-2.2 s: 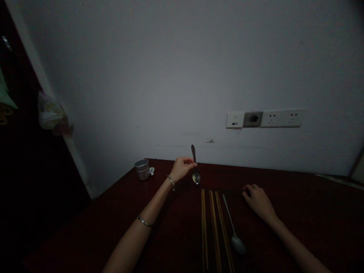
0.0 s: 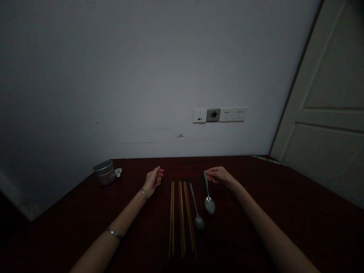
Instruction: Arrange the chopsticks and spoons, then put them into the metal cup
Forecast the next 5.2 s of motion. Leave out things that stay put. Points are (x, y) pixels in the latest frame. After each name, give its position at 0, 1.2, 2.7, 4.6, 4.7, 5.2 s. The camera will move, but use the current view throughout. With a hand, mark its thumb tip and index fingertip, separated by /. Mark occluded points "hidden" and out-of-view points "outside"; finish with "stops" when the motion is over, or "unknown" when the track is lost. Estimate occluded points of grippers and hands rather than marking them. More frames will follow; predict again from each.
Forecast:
short wide metal spoon: (208, 195) (207, 205) stops
white ceramic spoon: (118, 172) (118, 172) (118, 172) (118, 173) (118, 173) (129, 169)
left hand: (161, 167)/(163, 171) (160, 171)/(162, 175) (161, 172)/(163, 176) (116, 180)/(120, 181) (117, 180)/(120, 182) (126, 168)/(126, 171)
right hand: (204, 171)/(205, 174) (201, 185)/(203, 187) (214, 176)/(218, 180) unknown

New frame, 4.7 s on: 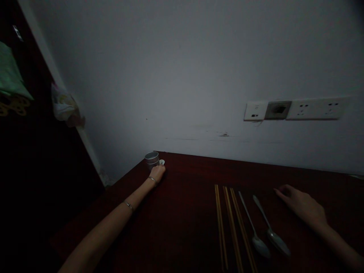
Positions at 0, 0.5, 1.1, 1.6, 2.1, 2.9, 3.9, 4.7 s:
white ceramic spoon: (162, 163) (173, 161) (206, 164) (221, 177) (225, 182) (237, 189) (244, 188) (284, 213)
left hand: (162, 169)/(164, 171) (170, 160)/(170, 163) (203, 153)/(204, 154) (221, 160)/(219, 163) (225, 165)/(225, 168) (241, 172)/(239, 173) (232, 162)/(225, 166) (195, 165)/(195, 170)
right hand: (275, 190)/(279, 194) (276, 190)/(279, 193) (278, 189)/(278, 192) (279, 190)/(279, 192) (256, 170)/(251, 167) (237, 180)/(234, 179) (247, 175)/(241, 179) (279, 198)/(281, 200)

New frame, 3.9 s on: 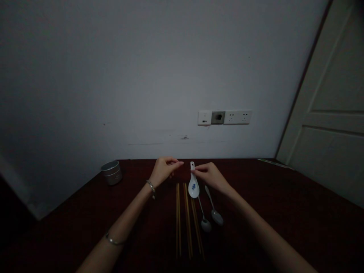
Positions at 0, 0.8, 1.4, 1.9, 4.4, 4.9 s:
white ceramic spoon: (193, 183) (224, 195) (222, 201) stops
left hand: (183, 163)/(180, 166) (159, 170)/(159, 175) (159, 172)/(159, 177) (160, 172)/(160, 177) (114, 175)/(105, 169) (116, 172)/(108, 168)
right hand: (193, 171)/(191, 176) (219, 185)/(221, 186) (218, 191)/(219, 192) (218, 191)/(219, 191) unknown

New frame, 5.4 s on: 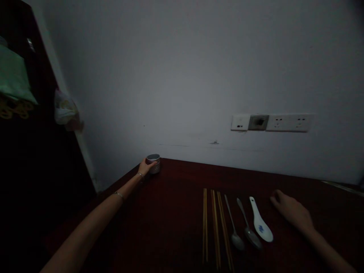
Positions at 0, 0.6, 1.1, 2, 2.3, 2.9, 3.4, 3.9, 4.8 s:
metal cup: (173, 165) (210, 163) (228, 174) (228, 176) stops
right hand: (272, 197)/(273, 200) (273, 196)/(275, 197) (273, 195)/(275, 196) (274, 195)/(275, 196) (273, 195)/(275, 195) (274, 195)/(275, 196) (275, 196)/(273, 191) (275, 202)/(272, 194) (275, 203)/(272, 195)

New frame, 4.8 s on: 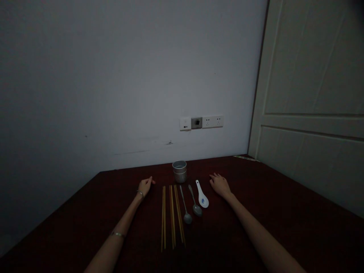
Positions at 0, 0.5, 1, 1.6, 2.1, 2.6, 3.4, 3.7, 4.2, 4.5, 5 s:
pair of wooden chopsticks: (164, 217) (164, 217) (164, 217) (164, 217) (164, 217) (164, 218) (164, 213) (165, 202) (167, 184) stops
left hand: (152, 177)/(155, 183) (153, 178)/(155, 185) (153, 178)/(155, 185) (162, 190)/(161, 192) (165, 196)/(160, 199) (168, 194)/(162, 193) (168, 188)/(163, 187) (168, 177)/(164, 178) (169, 158)/(166, 162) (173, 159)/(169, 163) (171, 161)/(168, 166)
right hand: (211, 180)/(210, 175) (211, 180)/(210, 175) (212, 180)/(211, 175) (212, 180)/(211, 176) (212, 180)/(211, 176) (212, 181)/(211, 176) (212, 181)/(210, 176) (212, 176)/(211, 172) (180, 167)/(179, 162) (170, 175)/(169, 172) (168, 179)/(169, 179)

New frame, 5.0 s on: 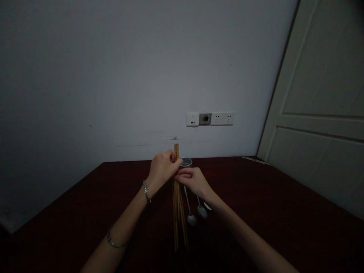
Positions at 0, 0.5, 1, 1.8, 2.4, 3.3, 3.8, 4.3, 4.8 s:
left hand: (178, 159)/(174, 164) (181, 157)/(180, 159) (183, 158)/(183, 162) (183, 158)/(186, 160) (185, 162)/(189, 163) (186, 164)/(188, 166) (186, 165)/(188, 169) stops
right hand: (174, 177)/(174, 178) (180, 178)/(177, 177) (181, 180)/(177, 179) (193, 168)/(187, 167) (186, 155)/(184, 148) (184, 158)/(181, 153) stops

